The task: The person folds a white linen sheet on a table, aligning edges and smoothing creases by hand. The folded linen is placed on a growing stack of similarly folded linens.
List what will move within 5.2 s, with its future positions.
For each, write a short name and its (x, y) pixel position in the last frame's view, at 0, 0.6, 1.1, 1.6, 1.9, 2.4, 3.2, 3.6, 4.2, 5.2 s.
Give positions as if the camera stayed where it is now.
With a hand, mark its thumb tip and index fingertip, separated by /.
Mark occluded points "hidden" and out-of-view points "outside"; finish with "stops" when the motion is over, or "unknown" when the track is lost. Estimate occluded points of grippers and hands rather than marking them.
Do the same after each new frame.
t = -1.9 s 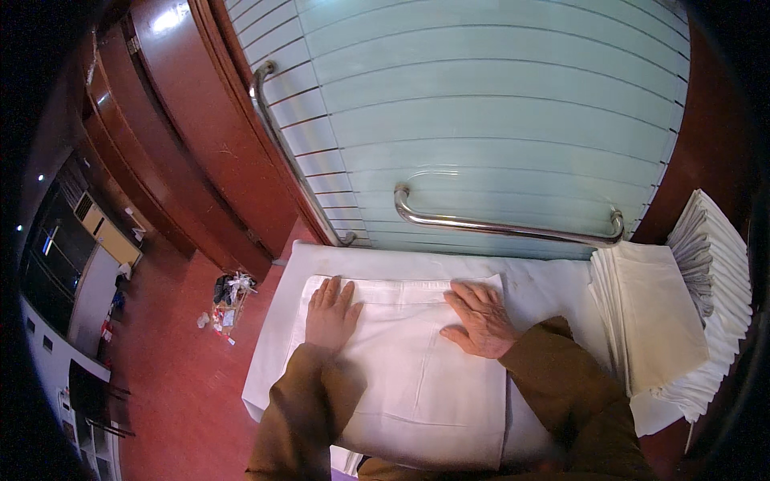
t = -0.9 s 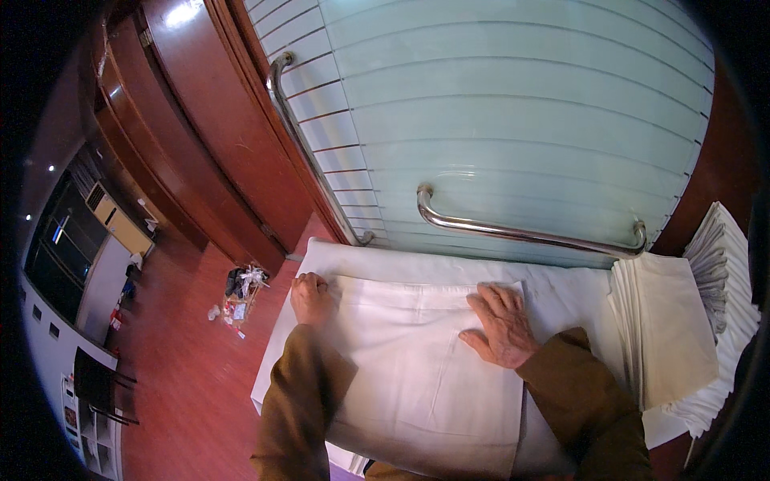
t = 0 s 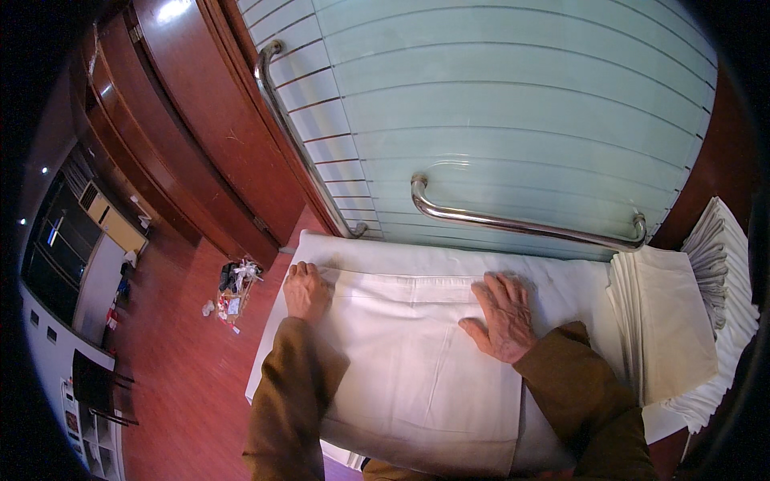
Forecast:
left hand: (317, 282)/(312, 275) (320, 277)/(319, 271) (318, 272)/(316, 268) (319, 271)/(317, 264) (375, 282)/(376, 274) (399, 281)/(395, 277) (435, 342)/(426, 303) (414, 416)/(397, 382) (385, 432)/(358, 415) (400, 427)/(408, 415)
right hand: (464, 327)/(477, 288) (465, 325)/(477, 291) (465, 325)/(477, 290) (466, 323)/(481, 289) (469, 319)/(481, 285) (468, 317)/(481, 285) (463, 319)/(470, 283) (471, 310)/(467, 277) (498, 341)/(489, 315) outside/(494, 468)

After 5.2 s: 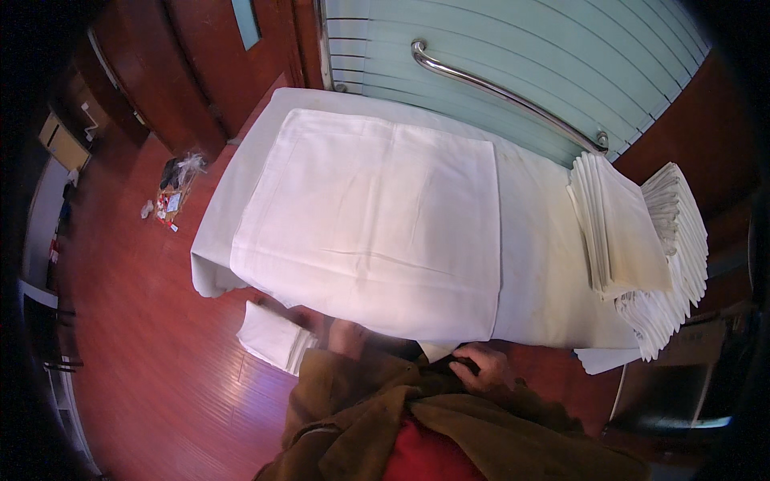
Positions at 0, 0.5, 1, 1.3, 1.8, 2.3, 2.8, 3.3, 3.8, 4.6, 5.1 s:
white linen sheet: (371, 240) (372, 247) (376, 248) (378, 247) (371, 248) (361, 255) (368, 251) (360, 270) (358, 285) (373, 273) (381, 248)
left hand: (351, 310)/(358, 299) (345, 328)/(346, 314) (326, 331)/(342, 328) (322, 332)/(328, 325) (309, 339)/(308, 330) (296, 348)/(292, 341) (290, 348)/(297, 341) (249, 367)/(256, 351) (243, 369)/(252, 349) (333, 375)/(325, 366) (308, 303)/(313, 304)
right hand: (453, 369)/(459, 352) (452, 327)/(459, 313) (454, 336)/(455, 321) (451, 335)/(451, 323) (454, 336)/(450, 328) (445, 350)/(442, 336) (450, 356)/(444, 344) (447, 385)/(440, 372) (448, 381)/(443, 374) (456, 354)/(453, 346) (460, 351)/(455, 344)

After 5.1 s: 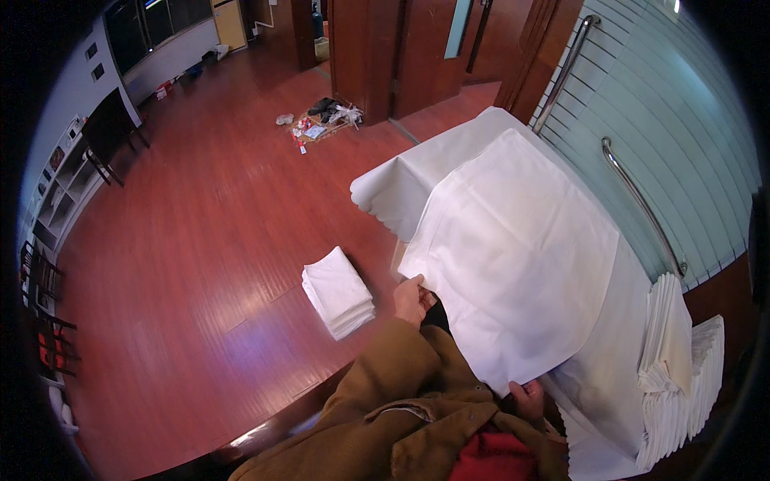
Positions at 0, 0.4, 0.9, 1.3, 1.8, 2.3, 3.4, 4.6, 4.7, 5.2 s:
white linen sheet: (515, 262) (512, 260) (512, 261) (510, 267) (503, 268) (499, 278) (501, 264) stops
left hand: (417, 274)/(420, 278) (423, 264)/(432, 260) (415, 263)/(426, 258) (383, 258)/(398, 252) (353, 281)/(358, 280) (349, 281)/(358, 277) (419, 303)/(420, 303) (436, 332)/(425, 336) (436, 332)/(425, 337) (439, 326)/(431, 328)
right hand: (512, 384)/(509, 377) (511, 386)/(507, 381) (507, 386)/(504, 380) (503, 402)/(498, 394) (506, 403)/(501, 397) (517, 408)/(524, 395) (502, 395)/(498, 387) (496, 389)/(494, 383) (495, 385)/(494, 379) (490, 399)/(486, 394)

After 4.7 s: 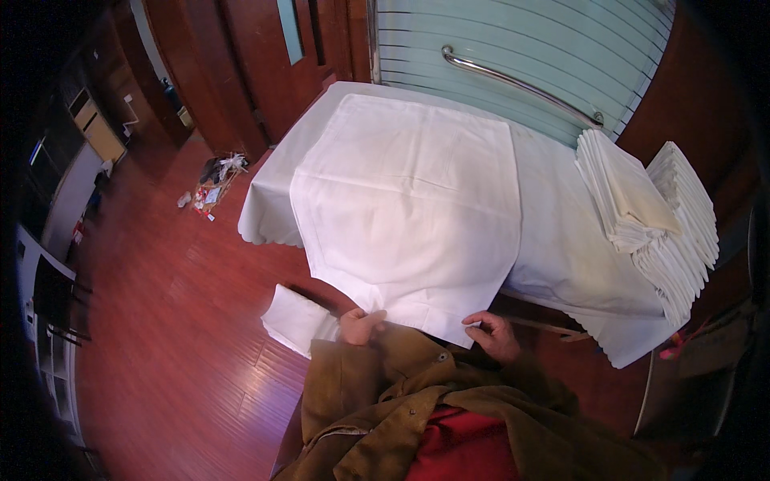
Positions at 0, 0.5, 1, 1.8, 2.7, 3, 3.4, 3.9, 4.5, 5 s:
white linen sheet: (407, 219) (407, 220) (405, 228) (404, 229) (403, 224) (407, 204) (430, 158) (432, 130) (418, 150) (414, 160)
left hand: (384, 312)/(376, 322) (382, 306)/(377, 311) (361, 318)/(360, 314) (349, 330)/(346, 338) (280, 331)/(292, 300) (232, 306)/(247, 268) (201, 230)/(229, 190) (211, 213)/(246, 181) (201, 224)/(229, 196) (207, 224)/(230, 200)
right hand: (467, 330)/(464, 325) (468, 346)/(463, 343) (480, 363)/(465, 352) (486, 364)/(475, 358) (510, 369)/(500, 370) (545, 332)/(544, 334) (582, 275)/(584, 267) (635, 255)/(617, 253) (571, 266)/(563, 273) (535, 301)/(534, 303)

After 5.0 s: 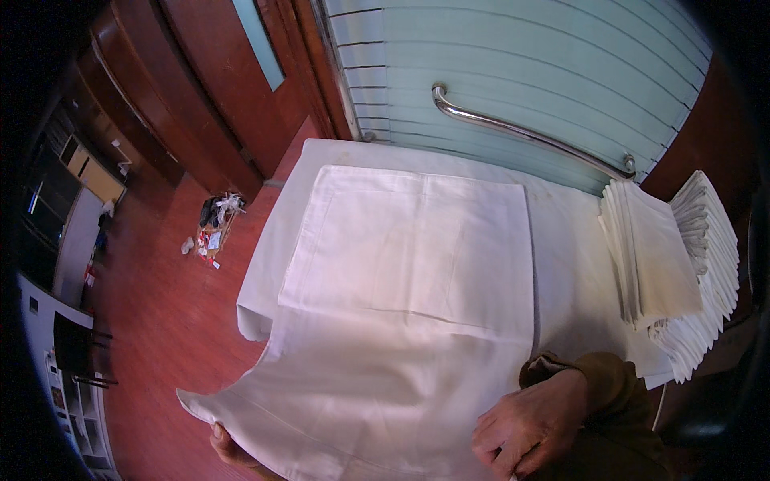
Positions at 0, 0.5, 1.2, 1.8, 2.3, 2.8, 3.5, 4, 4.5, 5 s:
white linen sheet: (403, 325) (400, 318) (455, 271) (427, 254) (423, 258) (423, 255) (421, 259) (420, 259) (421, 258) (413, 257)
left hand: (212, 421)/(221, 389) (211, 418)/(219, 389) (194, 251)/(213, 221) (330, 162)/(336, 172) (352, 186)/(353, 195) (409, 198)/(410, 172) (394, 193)/(393, 187) (394, 188)/(392, 182) (394, 186)/(389, 181) (436, 272)/(439, 221)
right hand: outside/(513, 474) (528, 448)/(517, 454) (625, 254)/(619, 248) (532, 186)/(537, 199) (512, 206)/(522, 216) (516, 198)/(527, 205) (511, 209)/(523, 213) (513, 201)/(522, 206) (510, 203)/(519, 206) (512, 197)/(520, 199)

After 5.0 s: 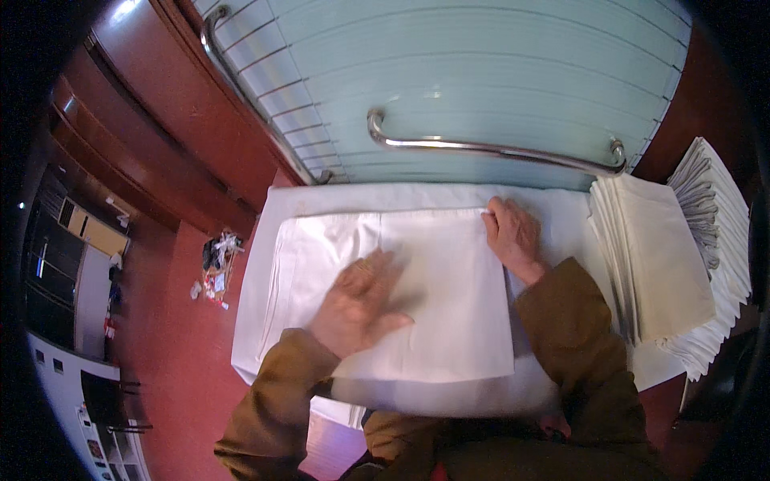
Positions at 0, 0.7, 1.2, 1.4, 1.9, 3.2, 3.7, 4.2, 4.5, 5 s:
white linen sheet: (387, 296) (384, 293) (380, 292) (378, 294) (378, 293) (379, 292) (380, 288) (395, 282) stops
left hand: (403, 320)/(397, 267) (423, 385)/(417, 322) (463, 390)/(449, 340) (477, 401)/(461, 347) (500, 411)/(492, 357) (484, 366)/(490, 361) (492, 379)/(499, 362) (424, 355)/(407, 332) (432, 352)/(413, 332) (378, 341)/(343, 311)
right hand: (486, 213)/(495, 213) (481, 214)/(488, 208) (478, 212)/(487, 210) (476, 211)/(486, 211) (477, 211)/(484, 209) (472, 212)/(477, 205) (478, 211)/(487, 207) (488, 213)/(497, 197) (489, 212)/(497, 187) (357, 250)/(354, 219)

